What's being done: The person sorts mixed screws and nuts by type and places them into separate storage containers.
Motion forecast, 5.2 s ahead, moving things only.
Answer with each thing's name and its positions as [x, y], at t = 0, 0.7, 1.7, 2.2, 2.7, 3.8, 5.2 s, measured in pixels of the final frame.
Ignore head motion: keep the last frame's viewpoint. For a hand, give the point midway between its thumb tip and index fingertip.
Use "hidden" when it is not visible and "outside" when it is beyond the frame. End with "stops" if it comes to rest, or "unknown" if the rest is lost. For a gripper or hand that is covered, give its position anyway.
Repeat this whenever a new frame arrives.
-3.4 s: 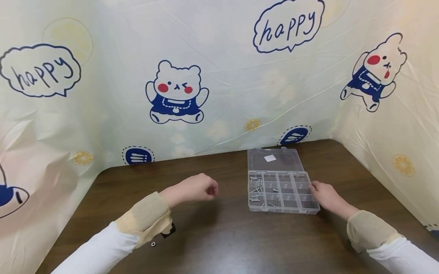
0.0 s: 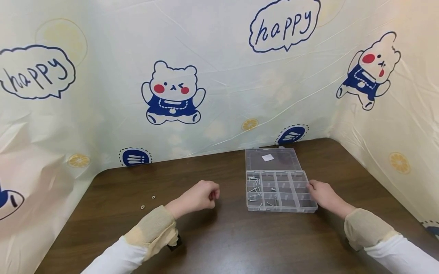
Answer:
left hand: [207, 200] [234, 184] [258, 178] [250, 177] [237, 181] [188, 192] [138, 218]

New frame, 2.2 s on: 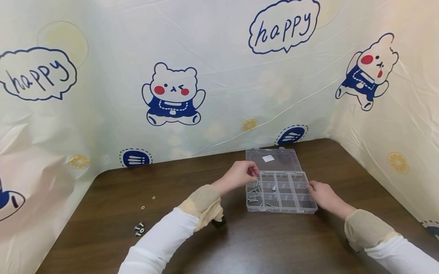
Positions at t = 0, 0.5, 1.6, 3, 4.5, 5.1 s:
left hand: [250, 177] [237, 182] [189, 192] [138, 218] [150, 207] [180, 204]

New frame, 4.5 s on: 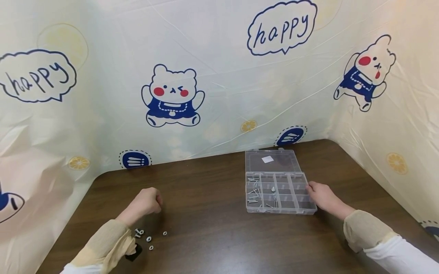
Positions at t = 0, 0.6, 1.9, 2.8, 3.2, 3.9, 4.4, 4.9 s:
left hand: [150, 209] [180, 205] [229, 189] [255, 186] [259, 181] [241, 191] [220, 196] [199, 199]

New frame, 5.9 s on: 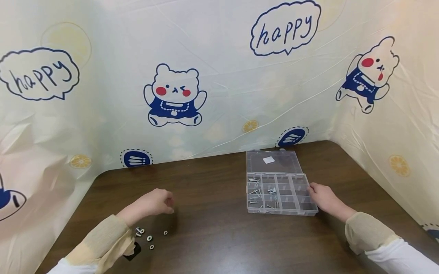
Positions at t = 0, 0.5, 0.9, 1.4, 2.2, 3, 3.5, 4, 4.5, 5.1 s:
left hand: [166, 210] [148, 216] [136, 222] [131, 229] [135, 225] [158, 213] [178, 206] [197, 200] [216, 190] [236, 186]

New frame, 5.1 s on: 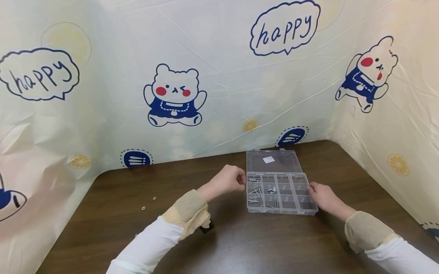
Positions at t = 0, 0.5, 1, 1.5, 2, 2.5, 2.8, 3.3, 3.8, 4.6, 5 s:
left hand: [237, 186] [248, 183] [259, 184] [256, 185] [240, 190] [220, 195] [210, 195] [185, 203] [167, 210] [138, 229] [131, 234]

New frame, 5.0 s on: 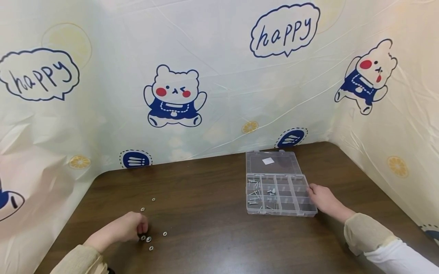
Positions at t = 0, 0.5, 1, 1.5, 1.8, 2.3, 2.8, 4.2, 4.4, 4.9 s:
short silver screw: [138, 238] hidden hidden hidden hidden hidden hidden hidden [271, 191] [271, 191]
left hand: [131, 236] [130, 237] [141, 228] [158, 213] [165, 209] [182, 207] [207, 205] [257, 183] [260, 184] [254, 184]

